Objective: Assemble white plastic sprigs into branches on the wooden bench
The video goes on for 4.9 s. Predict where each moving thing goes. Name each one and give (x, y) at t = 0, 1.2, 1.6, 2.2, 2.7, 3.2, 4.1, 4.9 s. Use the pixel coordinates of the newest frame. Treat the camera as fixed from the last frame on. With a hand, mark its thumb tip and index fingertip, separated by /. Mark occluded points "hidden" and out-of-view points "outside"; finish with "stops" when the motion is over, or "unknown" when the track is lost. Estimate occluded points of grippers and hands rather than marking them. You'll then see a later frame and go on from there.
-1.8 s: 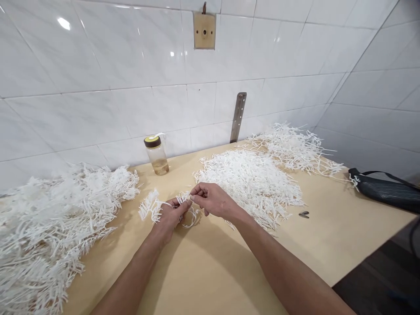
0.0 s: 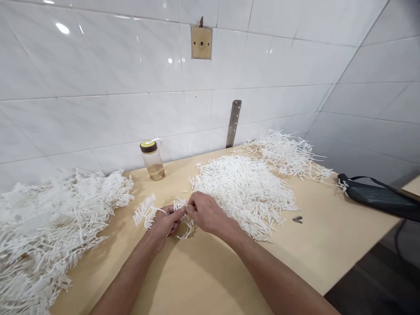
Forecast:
left hand: (189, 207)/(178, 220) (180, 205)/(175, 216) stops
right hand: (191, 206)/(191, 209) (208, 183)/(207, 185) (186, 203)/(184, 207) (190, 202)/(188, 206) (224, 179)/(223, 177) (184, 205)/(181, 205) (191, 202)/(188, 206) (189, 200)/(186, 202)

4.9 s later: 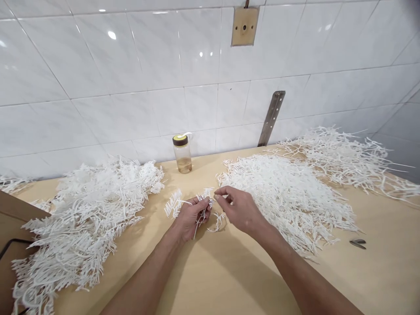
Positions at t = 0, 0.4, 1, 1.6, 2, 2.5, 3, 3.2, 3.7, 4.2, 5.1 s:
white plastic branch with fern-like sprigs: (195, 204) (194, 205) (195, 205) (194, 204) (193, 204) (193, 203) (192, 203) (191, 203) (184, 200) (194, 202) (200, 205)
left hand: (213, 198)/(209, 206) (214, 198)/(209, 208) (211, 197)/(208, 205) (211, 196)/(208, 206) (215, 198)/(210, 207) (213, 196)/(209, 206) (212, 195)/(208, 205) (212, 195)/(207, 204) (208, 194)/(203, 204) (214, 196)/(209, 204) (229, 208)/(217, 213)
right hand: (220, 195)/(216, 197) (216, 201)/(213, 204) (254, 181)/(251, 180) (214, 202)/(213, 204) (217, 204)/(215, 207) (216, 202)/(214, 202) (216, 203)/(213, 205) (215, 202)/(212, 206) (202, 218)/(198, 219) (289, 161)/(285, 161) (219, 200)/(218, 202)

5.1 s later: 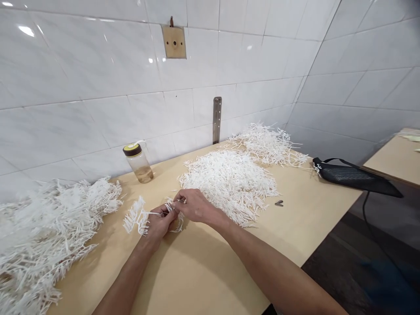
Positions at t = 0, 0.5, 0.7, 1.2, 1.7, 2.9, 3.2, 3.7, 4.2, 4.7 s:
left hand: (182, 209)/(176, 216) (172, 211)/(170, 211) (174, 209)/(168, 212) (183, 216)/(177, 218) (181, 218)/(176, 221) (176, 215)/(173, 218) (177, 214)/(173, 218) (156, 200)/(168, 206) (178, 205)/(174, 212) (173, 205)/(173, 213)
right hand: (175, 204)/(175, 206) (180, 204)/(181, 207) (180, 206)/(182, 205) (176, 208)/(176, 210) (180, 211)/(179, 214) (175, 209)/(178, 217) (177, 211)/(180, 216) (178, 200)/(183, 208) (179, 201)/(183, 206) (178, 203)/(179, 207)

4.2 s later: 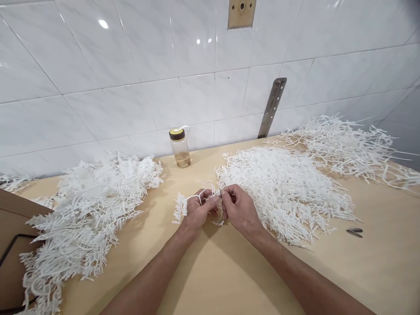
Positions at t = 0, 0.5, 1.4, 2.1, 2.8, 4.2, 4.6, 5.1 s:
left hand: (222, 196)/(215, 201) (216, 194)/(213, 202) (217, 197)/(208, 205) (220, 198)/(210, 209) (218, 195)/(209, 206) (216, 194)/(207, 206) (217, 194)/(208, 206) (218, 198)/(211, 207)
right hand: (221, 191)/(223, 197) (218, 193)/(218, 197) (218, 196)/(218, 200) (236, 183)/(234, 186) (220, 196)/(218, 198) (228, 190)/(225, 190) (220, 199)/(218, 201) (222, 202)/(222, 208)

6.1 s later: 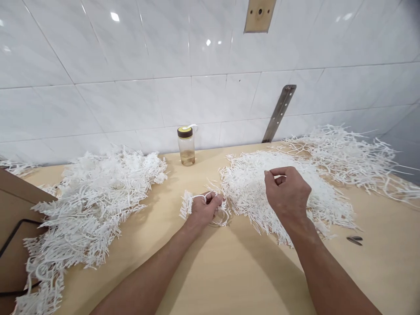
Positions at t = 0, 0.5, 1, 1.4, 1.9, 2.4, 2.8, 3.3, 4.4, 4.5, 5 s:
white plastic branch with fern-like sprigs: (205, 201) (203, 199) (203, 201) (200, 200) (198, 204) (194, 195) (196, 196) (197, 197) (198, 200) stops
left hand: (226, 194)/(215, 206) (222, 191)/(214, 202) (222, 192)/(217, 200) (220, 192)/(213, 201) (218, 195)/(215, 202) (208, 184)/(202, 195) (212, 187)/(207, 196) (216, 188)/(209, 198) (221, 194)/(213, 200) stops
right hand: (267, 173)/(271, 176) (225, 198)/(221, 198) (224, 198)/(220, 202) (224, 201)/(221, 205) (222, 199)/(224, 204) (237, 193)/(237, 196) (244, 184)/(248, 186) (221, 198)/(218, 198) (221, 201)/(221, 206) (220, 202)/(221, 208) (223, 205)/(222, 209)

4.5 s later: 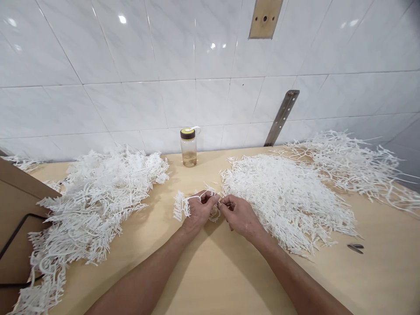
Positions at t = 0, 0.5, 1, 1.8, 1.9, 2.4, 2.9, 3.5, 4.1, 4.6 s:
right hand: (220, 204)/(221, 209) (224, 207)/(222, 210) (219, 208)/(220, 208) (217, 217)/(218, 219) (213, 217)/(216, 219) (238, 191)/(237, 189) (216, 202)/(215, 206) (214, 201)/(220, 211) (215, 204)/(217, 208) (216, 208)/(218, 212)

